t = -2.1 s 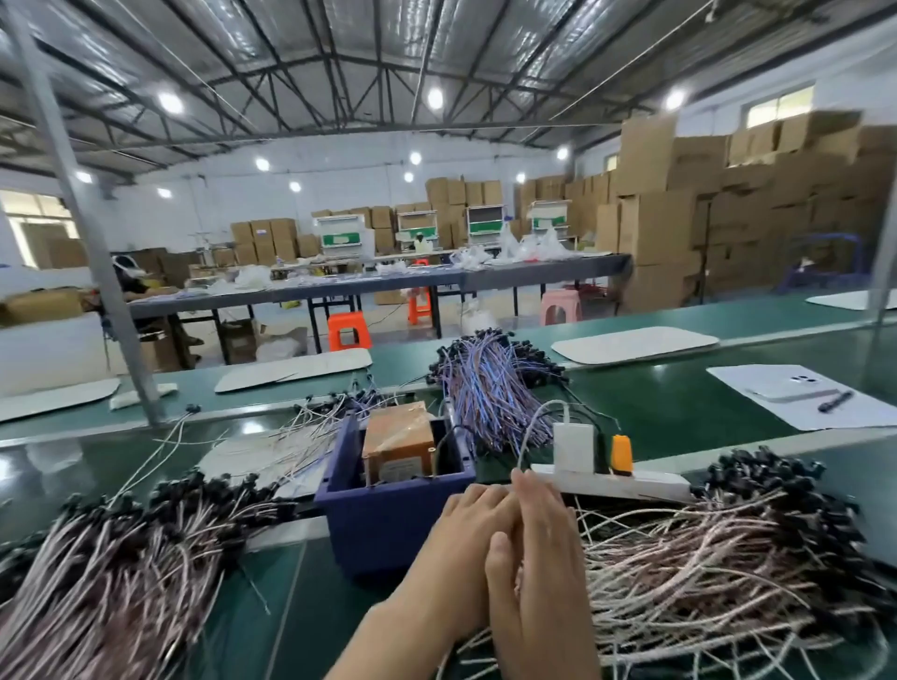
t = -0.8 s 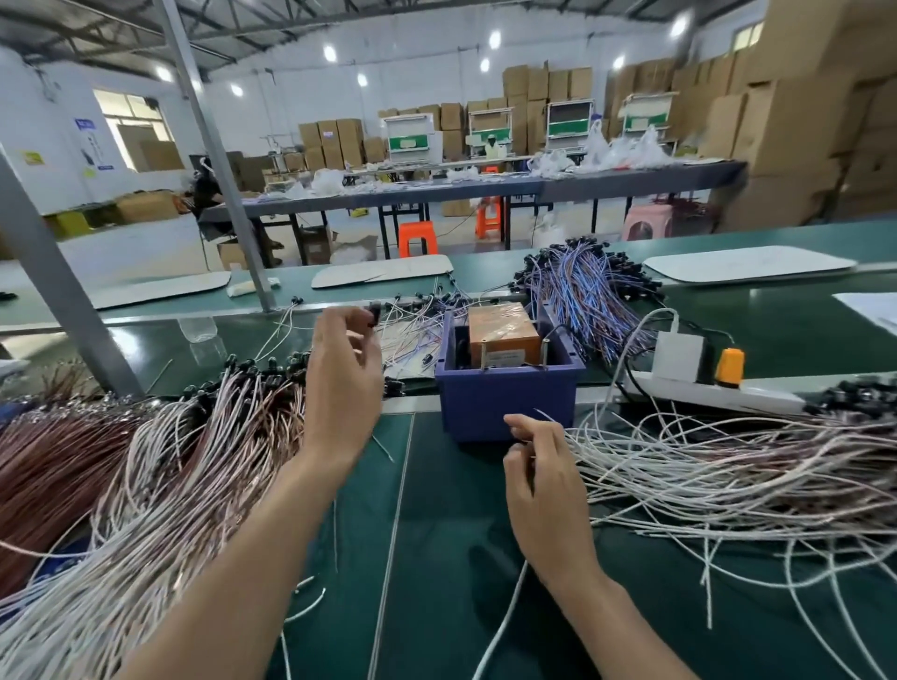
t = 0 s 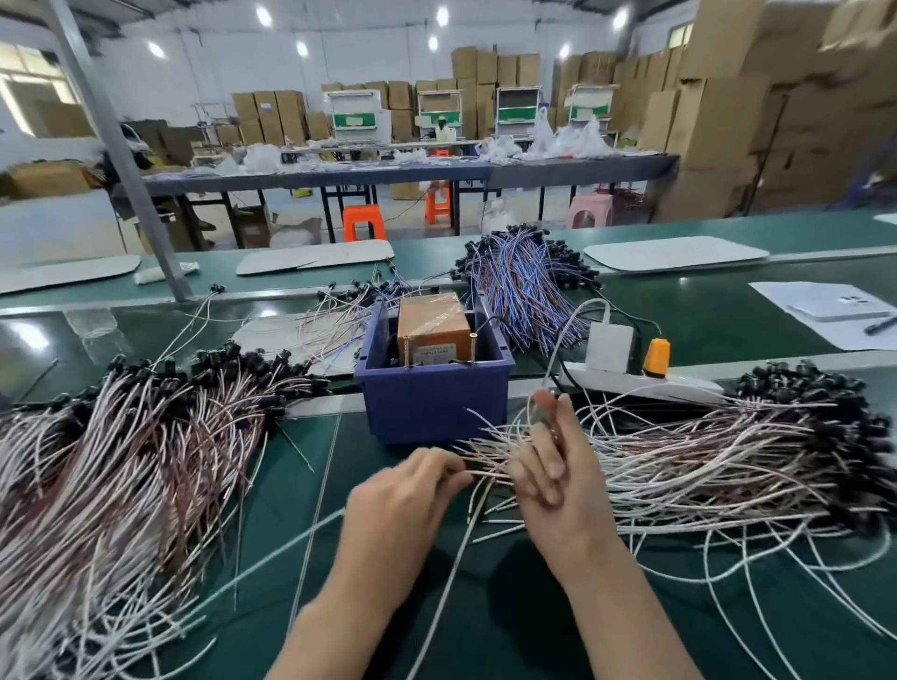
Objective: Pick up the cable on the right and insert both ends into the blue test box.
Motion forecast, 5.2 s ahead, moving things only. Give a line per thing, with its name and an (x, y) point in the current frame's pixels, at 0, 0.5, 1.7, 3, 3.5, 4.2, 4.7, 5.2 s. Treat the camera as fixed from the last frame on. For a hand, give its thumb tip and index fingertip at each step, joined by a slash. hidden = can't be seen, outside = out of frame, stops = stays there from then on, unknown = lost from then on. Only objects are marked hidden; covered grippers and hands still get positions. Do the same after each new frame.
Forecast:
white and brown cable with black indicator lamp: (469, 474) (307, 477) (400, 477) (427, 496) (433, 494) (431, 505) (432, 504) (442, 466)
left hand: (473, 472)/(457, 474) (431, 455)/(432, 442) (292, 422)/(333, 409) (360, 411)/(389, 441) (367, 406)/(397, 434) (372, 408)/(401, 438) (373, 409)/(402, 439) (388, 428)/(366, 377)
right hand: (557, 398)/(527, 397) (432, 446)/(410, 436) (453, 441)/(442, 447) (483, 415)/(478, 404) (496, 411)/(499, 389) (477, 416)/(481, 388) (478, 416)/(478, 391) (469, 421)/(464, 400)

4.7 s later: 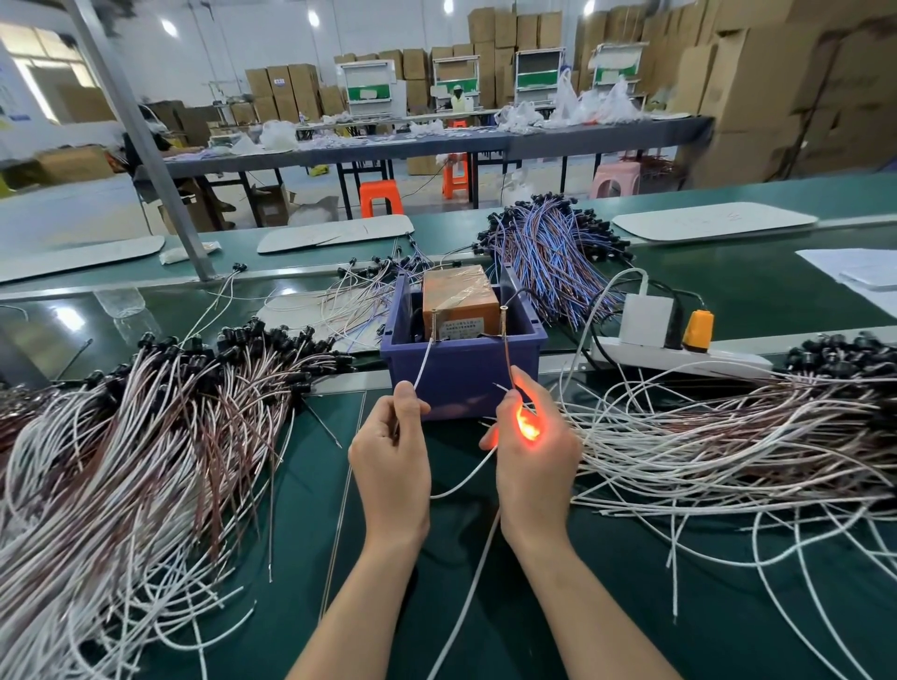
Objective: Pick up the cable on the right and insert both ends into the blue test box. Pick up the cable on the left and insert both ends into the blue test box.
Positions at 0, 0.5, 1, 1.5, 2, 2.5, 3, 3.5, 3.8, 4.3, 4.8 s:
white and brown cable with black indicator lamp: (464, 481) (474, 443) (562, 479) (744, 438) hidden hidden hidden hidden hidden hidden hidden
white and brown cable with black indicator lamp: hidden hidden hidden hidden hidden hidden hidden (131, 382) (450, 430) (492, 486) (503, 467)
left hand: (401, 385)/(431, 415) (417, 404)/(394, 352) (560, 483)/(559, 477) (604, 441)/(602, 439) (648, 386)/(641, 386) (351, 424)/(362, 422) (175, 393)/(165, 401) (119, 343)/(139, 341) (436, 444)/(437, 449) (468, 489)/(464, 484) (488, 501)/(502, 478)
right hand: (510, 392)/(510, 366) (501, 397)/(496, 375) (628, 393)/(617, 377) outside outside (432, 460)/(405, 430) (455, 458)/(431, 437) (473, 448)/(447, 426) (547, 394)/(497, 390) (581, 384)/(545, 393) (649, 388)/(653, 437)

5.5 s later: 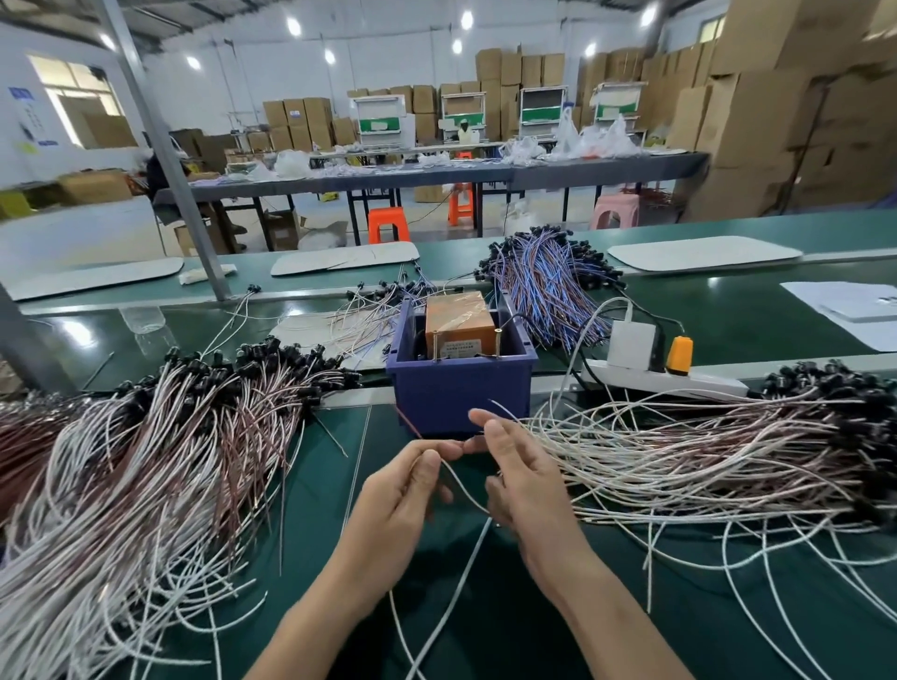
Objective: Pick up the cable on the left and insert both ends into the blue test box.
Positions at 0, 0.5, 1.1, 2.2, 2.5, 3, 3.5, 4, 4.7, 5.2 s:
white and brown cable with black indicator lamp: (467, 495) (465, 520) (457, 513) (491, 508) (435, 461) (443, 480) (464, 444) (469, 446) stops
left hand: (436, 455)/(464, 450) (455, 465)/(474, 455) (457, 468)/(424, 472) (479, 518)/(520, 497) (377, 417)/(417, 454) (376, 392)/(393, 388) (405, 373)/(410, 382) (421, 373)/(422, 385) stops
right hand: (487, 427)/(465, 419) (459, 445)/(428, 457) (457, 449)/(432, 464) (490, 439)/(484, 436) (464, 463)/(460, 468) (494, 421)/(482, 434) (508, 388)/(496, 391) (504, 389)/(493, 391) (496, 387)/(486, 396) (496, 387)/(485, 396)

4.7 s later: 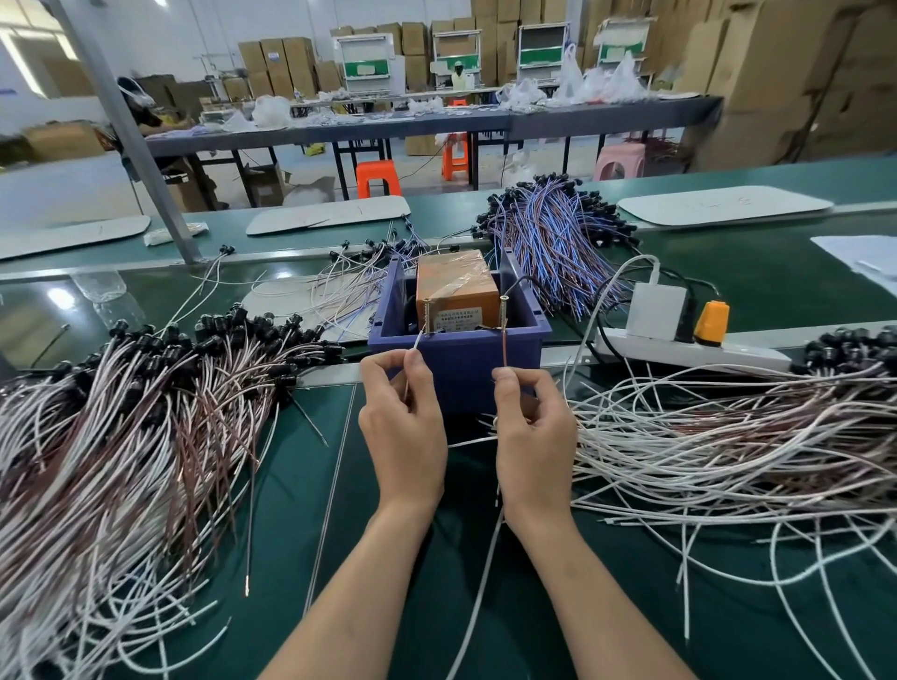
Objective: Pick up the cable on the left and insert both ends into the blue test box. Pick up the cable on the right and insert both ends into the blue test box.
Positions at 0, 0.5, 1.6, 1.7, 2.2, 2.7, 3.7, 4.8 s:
white and brown cable with black indicator lamp: (471, 442) (471, 443) (464, 470) (458, 488) (464, 578) (592, 518) (277, 169) hidden
left hand: (414, 351)/(415, 363) (416, 354)/(419, 364) (389, 375)/(400, 381) (363, 384)/(376, 390) (326, 417)/(292, 379) (597, 525)/(599, 485) (268, 169)/(274, 175) (176, 350)/(157, 347)
right hand: (502, 367)/(490, 378) (502, 366)/(489, 378) (534, 383)/(487, 390) (556, 391)/(503, 384) (614, 432)/(577, 421) (667, 407)/(648, 390) (498, 410)/(475, 383) (518, 420)/(497, 393)

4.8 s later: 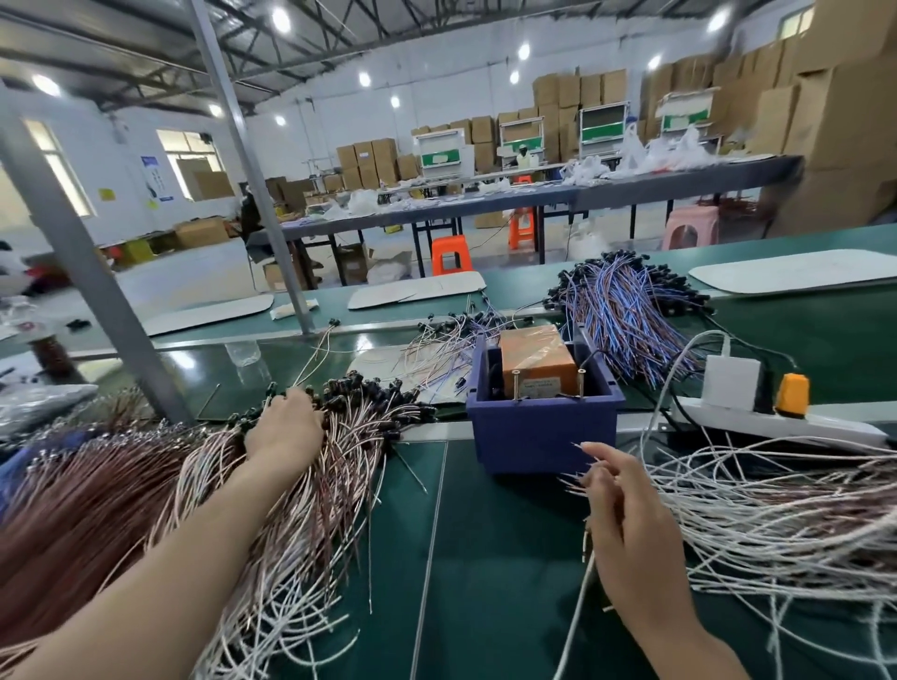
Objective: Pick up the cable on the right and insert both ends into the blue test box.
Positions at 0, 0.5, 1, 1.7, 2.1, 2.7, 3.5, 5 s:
white and brown cable with black indicator lamp: hidden (455, 390) (553, 530) (538, 480) (518, 537) (531, 518) (515, 546) (524, 519)
left hand: (316, 408)/(301, 405) (452, 396)/(456, 397) (506, 508)/(502, 504) (506, 441)/(525, 414) (436, 450)/(478, 465) (456, 468)/(465, 449) (436, 457)/(444, 474) (469, 437)/(472, 421)
right hand: (599, 477)/(580, 452) (581, 425)/(551, 399) (667, 453)/(637, 456) (575, 535)/(544, 547) (560, 564)/(564, 551) (614, 502)/(600, 513) (587, 494)/(577, 531) (597, 428)/(567, 441)

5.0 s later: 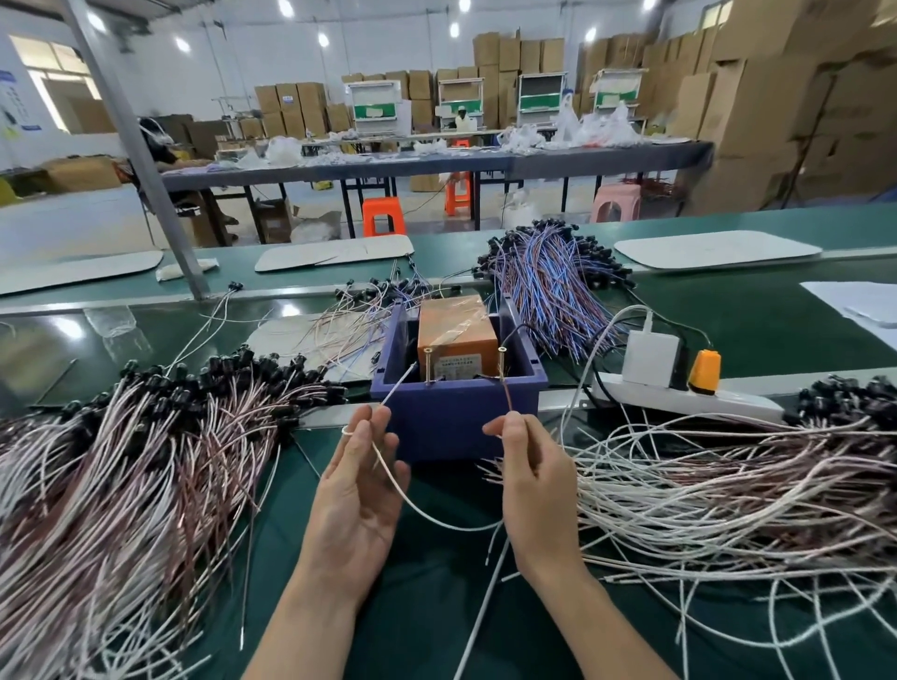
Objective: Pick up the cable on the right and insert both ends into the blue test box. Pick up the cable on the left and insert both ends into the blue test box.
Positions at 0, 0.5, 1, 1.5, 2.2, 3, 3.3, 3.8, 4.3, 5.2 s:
white and brown cable with black indicator lamp: (432, 520) (432, 527) (434, 530) (437, 534) (435, 541) (433, 550) (414, 565) (428, 517) (422, 465) (301, 289)
left hand: (372, 427)/(376, 408) (380, 429)/(384, 408) (384, 429)/(389, 410) (385, 427)/(390, 409) (385, 432)/(391, 412) (379, 432)/(387, 413) (318, 447)/(357, 478) (388, 413)/(406, 393) (349, 493)/(354, 498) (321, 295)/(286, 247)
right hand: (515, 414)/(483, 429) (518, 415)/(486, 429) (520, 416)/(488, 430) (525, 413)/(494, 433) (518, 415)/(485, 428) (516, 419)/(480, 425) (529, 423)/(490, 412) (545, 321)/(524, 356) (595, 319)/(567, 324) (472, 438)/(457, 407)

